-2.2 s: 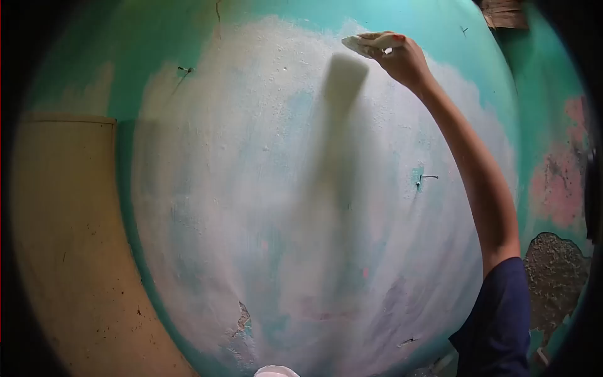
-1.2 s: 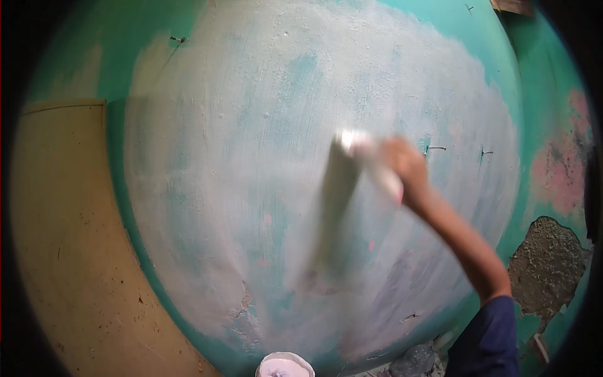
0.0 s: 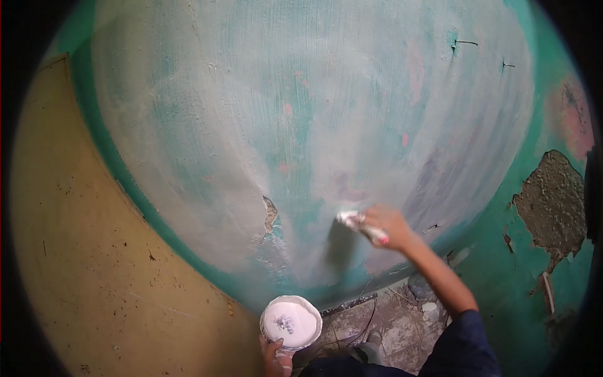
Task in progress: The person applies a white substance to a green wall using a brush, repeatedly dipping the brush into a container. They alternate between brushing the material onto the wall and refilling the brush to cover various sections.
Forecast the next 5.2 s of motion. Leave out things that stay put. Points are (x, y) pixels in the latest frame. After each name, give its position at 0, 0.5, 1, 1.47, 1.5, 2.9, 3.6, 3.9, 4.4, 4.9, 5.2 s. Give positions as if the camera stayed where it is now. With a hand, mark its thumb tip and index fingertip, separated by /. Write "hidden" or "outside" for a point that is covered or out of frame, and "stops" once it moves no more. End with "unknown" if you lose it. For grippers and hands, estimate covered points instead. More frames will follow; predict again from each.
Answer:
paintbrush with red-tipped handle: (361, 226) (338, 210) (345, 177) (317, 261) (316, 258) (348, 283) (416, 290) (447, 277) (457, 261) (451, 271) (444, 272)
round white and blue paint container: (290, 323) (289, 328) (281, 331) (279, 331) (279, 331) (290, 318) (366, 300) (404, 292) (431, 284) (423, 281) (406, 276)
left hand: (289, 346)/(274, 326) (279, 345)/(275, 329) (272, 350)/(264, 332) (272, 350)/(265, 332) (271, 350)/(264, 332) (284, 339)/(274, 320) (371, 324)/(344, 305) (412, 313)/(383, 299) (437, 298)/(415, 290) (431, 294)/(411, 287) (410, 291)/(390, 282)
right hand: (361, 229)/(354, 217) (341, 209)/(327, 196) (338, 190)/(324, 172) (320, 258)/(307, 247) (321, 257)/(308, 246) (340, 281)/(340, 274) (407, 291)/(407, 278) (441, 279)/(441, 265) (464, 266)/(457, 256) (457, 275)/(450, 268) (441, 279)/(439, 276)

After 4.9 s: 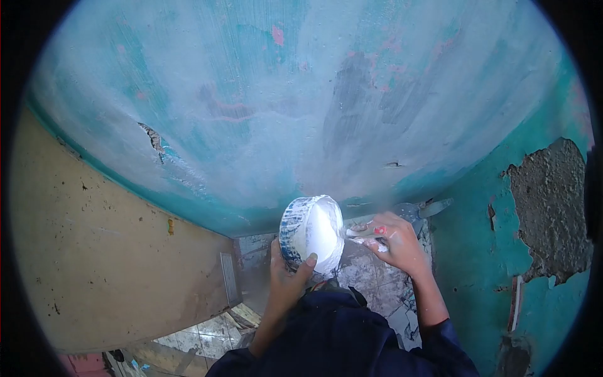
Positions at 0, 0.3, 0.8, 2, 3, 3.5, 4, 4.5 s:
paintbrush with red-tipped handle: (363, 234) (365, 230) (331, 232) (512, 25) (417, 34) hidden outside (415, 48)
round white and blue paint container: (311, 235) (287, 222) (258, 200) (354, 203) (318, 201) (300, 211) (284, 225) (305, 220)
left hand: (313, 256)/(295, 237) (282, 242)/(268, 223) (241, 224)/(237, 201) (330, 228)/(334, 212) (301, 230)/(314, 222) (277, 238)/(285, 228) (264, 251)/(275, 235) (288, 250)/(298, 234)
right hand: (371, 242)/(363, 229) (357, 238)/(358, 232) (332, 225)/(328, 218) (495, 18)/(498, 0) (419, 28)/(406, 10) unknown

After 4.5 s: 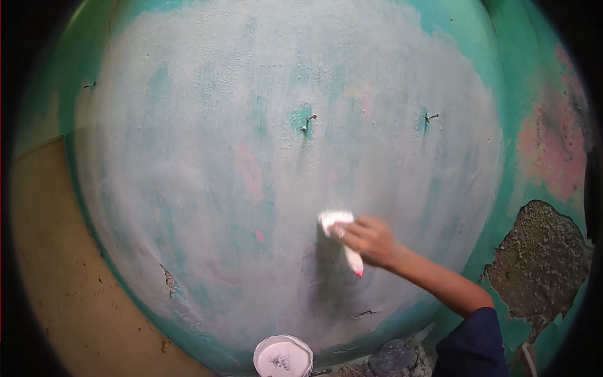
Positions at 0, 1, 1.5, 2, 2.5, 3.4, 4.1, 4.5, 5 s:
paintbrush with red-tipped handle: (343, 239) (385, 145) (373, 235) (398, 122) (397, 128) (387, 128) (350, 189) (320, 300) (320, 339)
round white and blue paint container: (283, 359) (318, 362) (321, 371) (324, 372) (324, 375) outside outside (265, 376) (264, 355)
left hand: outside/(278, 369) outside/(306, 373) outside outside outside outside outside outside (256, 376)/(245, 356)
right hand: (348, 231)/(338, 224) (381, 157)/(377, 148) (377, 227)/(369, 222) (401, 126)/(394, 115) (397, 137)/(393, 124) (384, 144)/(379, 130) (346, 207)/(334, 192) (323, 297)/(313, 289) (319, 333)/(316, 329)

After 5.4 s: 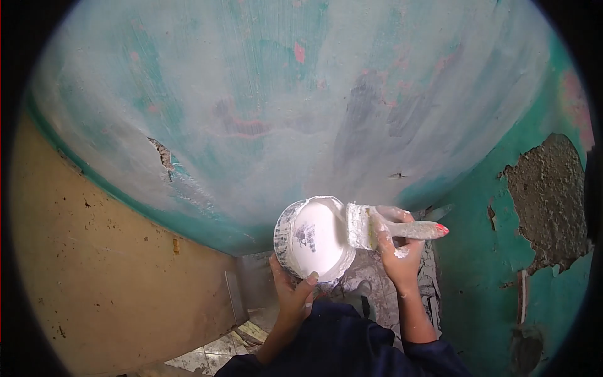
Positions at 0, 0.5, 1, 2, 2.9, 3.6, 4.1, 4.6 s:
paintbrush with red-tipped handle: (390, 229) (390, 214) (344, 231) (373, 247) (546, 94) (500, 23) (500, 3) hidden
round white and blue paint container: (314, 240) (311, 243) (307, 245) (314, 229) (391, 199) (404, 201) (404, 196) (406, 195)
left hand: (315, 276)/(285, 245) (317, 277)/(288, 247) (318, 274)/(290, 243) (305, 258)/(287, 235) (385, 226)/(365, 208) (404, 230)/(388, 219) (408, 226)/(384, 217) (405, 222)/(381, 210)
right hand: (380, 229)/(384, 213) (386, 222)/(387, 206) (354, 241)/(351, 229) (379, 239)/(369, 237) (538, 91)/(539, 78) (505, 24)/(503, 10) (504, 5)/outside unknown

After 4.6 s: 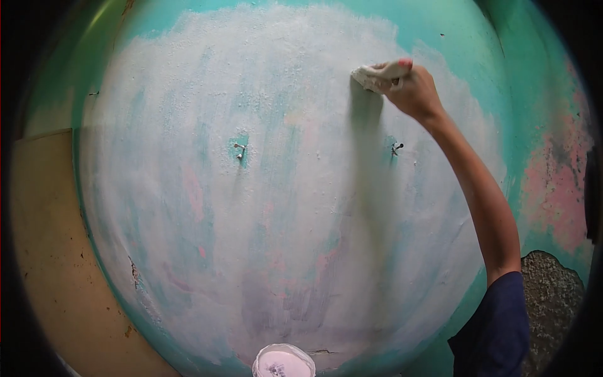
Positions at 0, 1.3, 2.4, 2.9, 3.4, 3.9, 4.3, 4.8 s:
paintbrush with red-tipped handle: (379, 74) (369, 135) (336, 292) (342, 265) (318, 351) (327, 325) (324, 353) (318, 339)
round white and blue paint container: (284, 365) (282, 369) outside outside outside outside outside (228, 373)
left hand: outside/(260, 370) outside outside outside outside outside outside/(193, 372) (207, 375)/(212, 367)
right hand: (372, 89)/(375, 82) (364, 146)/(362, 140) (341, 288)/(332, 278) (341, 271)/(336, 257) (322, 351)/(317, 341) (328, 325)/(324, 316) (315, 354)/(319, 345) (318, 337)/(321, 334)

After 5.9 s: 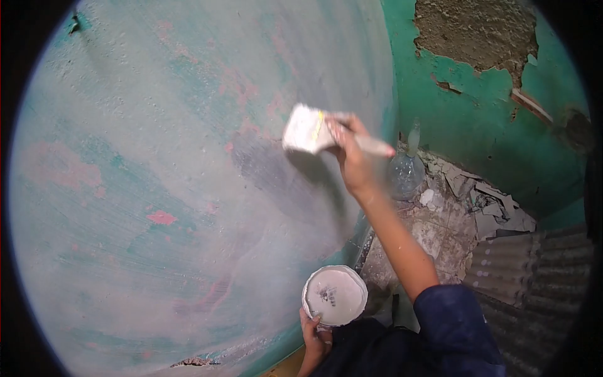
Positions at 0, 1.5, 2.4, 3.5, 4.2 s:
paintbrush with red-tipped handle: (334, 136) (303, 155) (393, 262) (388, 236) (378, 243)
round white and blue paint container: (334, 297) (335, 301) (340, 325) (333, 288) (321, 278)
left hand: (317, 319)/(314, 301) (319, 323)/(316, 305) (335, 352)/(321, 334) (340, 316)/(314, 288) (329, 299)/(312, 274)
right hand: (334, 133)/(327, 126) (297, 140)/(294, 138) (387, 258)/(390, 249) (383, 250)/(382, 232) (374, 254)/(387, 241)

